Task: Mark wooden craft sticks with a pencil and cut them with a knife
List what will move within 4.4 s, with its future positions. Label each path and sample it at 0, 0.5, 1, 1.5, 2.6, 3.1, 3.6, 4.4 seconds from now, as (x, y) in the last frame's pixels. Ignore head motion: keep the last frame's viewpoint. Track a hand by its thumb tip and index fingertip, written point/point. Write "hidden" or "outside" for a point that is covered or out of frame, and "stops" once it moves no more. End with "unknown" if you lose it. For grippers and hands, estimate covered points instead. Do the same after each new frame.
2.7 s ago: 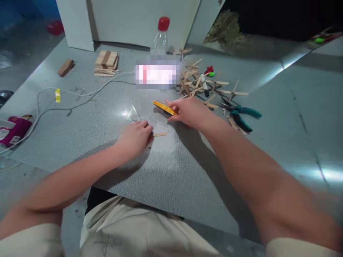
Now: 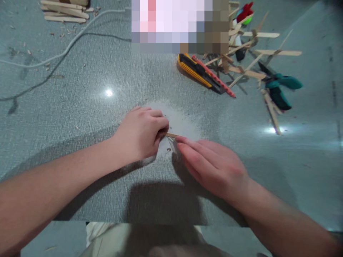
clear triangle ruler: (173, 141) (172, 141) (172, 140) (172, 140) (209, 119) hidden hidden hidden
wooden craft stick: (167, 134) (168, 134) (169, 134) (170, 133) (161, 123) (142, 115) (135, 116) (123, 118)
left hand: (162, 133)/(162, 136) (163, 131)/(162, 135) (163, 132)/(164, 137) (163, 132)/(165, 138) (159, 128)/(160, 128) (147, 128)/(143, 115) unknown
right hand: (183, 155)/(167, 145) (183, 153)/(167, 142) (184, 151)/(172, 143) (180, 148)/(172, 140) (222, 124)/(218, 113) (81, 47)/(73, 58) unknown

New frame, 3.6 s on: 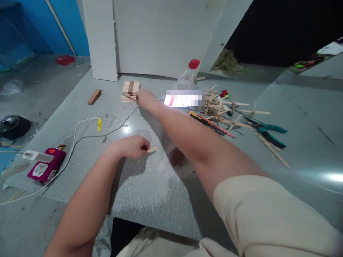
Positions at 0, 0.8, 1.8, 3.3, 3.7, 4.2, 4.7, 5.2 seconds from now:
wooden craft stick: (172, 146) (165, 147) (181, 158) (181, 159) (180, 159) (186, 159) (195, 163) (199, 169)
wooden craft stick: hidden (153, 101) (202, 169) (193, 173) (191, 172) (220, 164) (225, 163) (234, 199)

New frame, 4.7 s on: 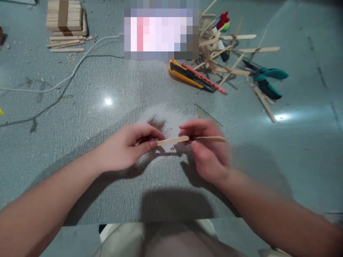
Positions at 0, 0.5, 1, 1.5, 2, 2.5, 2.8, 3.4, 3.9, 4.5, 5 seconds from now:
wooden craft stick: (166, 142) (171, 153) (170, 159) (167, 161) (171, 164) (172, 159) (170, 152) (170, 153) (172, 152) (173, 150) (173, 146)
wooden craft stick: (206, 138) (214, 194) (200, 200) (195, 198) (209, 201) (211, 194) (220, 175) (216, 174) (213, 175) (212, 174) (206, 160)
left hand: (157, 142)/(164, 146) (166, 157)/(168, 157) (169, 159)/(166, 160) (166, 158)/(163, 160) (144, 130)/(146, 136) (166, 166)/(172, 158) (163, 155)/(168, 157) (164, 159)/(167, 161) (163, 161)/(167, 164) (164, 162)/(165, 165) (172, 160)/(172, 158)
right hand: (188, 139)/(178, 135) (187, 162)/(178, 163) (178, 177)/(171, 177) (175, 172)/(166, 172) (185, 169)/(183, 179) (186, 164)/(180, 172) (176, 150)/(175, 151) (177, 149)/(172, 145) (175, 150)/(169, 143) (173, 152)/(168, 144) (173, 146)/(173, 130)

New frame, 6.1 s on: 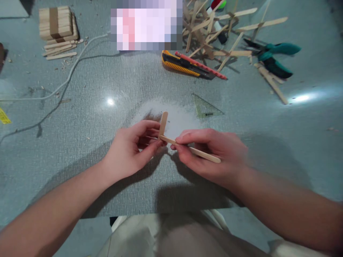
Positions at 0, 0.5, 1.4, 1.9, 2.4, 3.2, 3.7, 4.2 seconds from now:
wooden craft stick: (190, 149) (189, 143) (188, 141) (190, 148) (187, 151) (193, 150) (190, 149) (190, 150)
left hand: (162, 144)/(164, 131) (159, 138)/(163, 126) (162, 140)/(161, 133) (163, 145)/(159, 134) (165, 147)/(159, 141) (163, 143)/(168, 148) (166, 142)/(165, 148) (168, 144)/(164, 144)
right hand: (174, 145)/(174, 147) (174, 144)/(173, 146) (176, 141)/(171, 140) (176, 144)/(166, 147) (173, 145)/(158, 147) (181, 146)/(167, 146) (178, 144)/(167, 152) (177, 145)/(163, 146)

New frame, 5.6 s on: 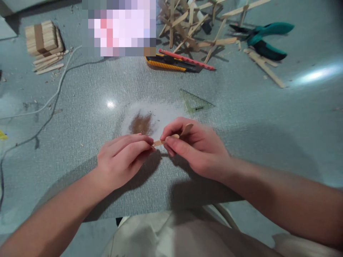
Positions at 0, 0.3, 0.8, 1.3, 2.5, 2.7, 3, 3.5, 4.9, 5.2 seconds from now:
wooden craft stick: (158, 143) (157, 143) (155, 145) (157, 142) (161, 145) (161, 144) (160, 145) (157, 149) (151, 144) (153, 142)
wooden craft stick: (182, 133) (181, 136) (180, 142) (185, 137) (192, 136) (192, 135) (189, 137) (177, 145) (186, 111) (180, 113)
left hand: (150, 150)/(159, 150) (150, 149)/(156, 150) (147, 144)/(147, 148) (145, 143)/(148, 146) (140, 138)/(142, 139) (145, 141)/(148, 143) (143, 140)/(148, 135) (153, 154)/(159, 156) (143, 141)/(152, 144) (143, 140)/(149, 142)
right hand: (162, 140)/(164, 144) (163, 141)/(162, 146) (164, 144)/(161, 149) (166, 141)/(163, 145) (171, 137)/(173, 136) (171, 138)/(172, 138) (167, 140)/(169, 140) (160, 148)/(159, 149) (175, 116)/(170, 117) (184, 105)/(177, 103)

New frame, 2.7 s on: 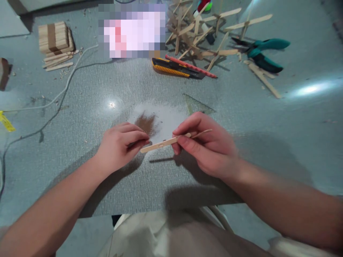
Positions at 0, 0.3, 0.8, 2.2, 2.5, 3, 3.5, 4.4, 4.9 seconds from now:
yellow utility knife: (176, 69) (176, 69) (176, 69) (176, 69) (176, 69) (170, 69) (210, 155) (186, 156) (178, 164)
wooden craft stick: (165, 143) (164, 144) (160, 148) (154, 144) (156, 142) (156, 143) (154, 142) (153, 136) (152, 136)
wooden craft stick: (195, 136) (192, 137) (179, 145) (188, 113) (183, 116) stops
left hand: (148, 140)/(151, 142) (147, 138)/(152, 134) (156, 153)/(162, 155) (146, 140)/(154, 144) (147, 139)/(152, 142) (147, 142)/(150, 143) (153, 146)/(148, 150) (150, 140)/(145, 152) (145, 141)/(144, 152)
right hand: (175, 137)/(176, 137) (171, 139)/(172, 140) (163, 147)/(162, 148) (178, 118)/(173, 118) (187, 108)/(180, 106) (173, 73)/(173, 70) (179, 149)/(170, 142) (165, 146)/(156, 143) (164, 150)/(154, 147)

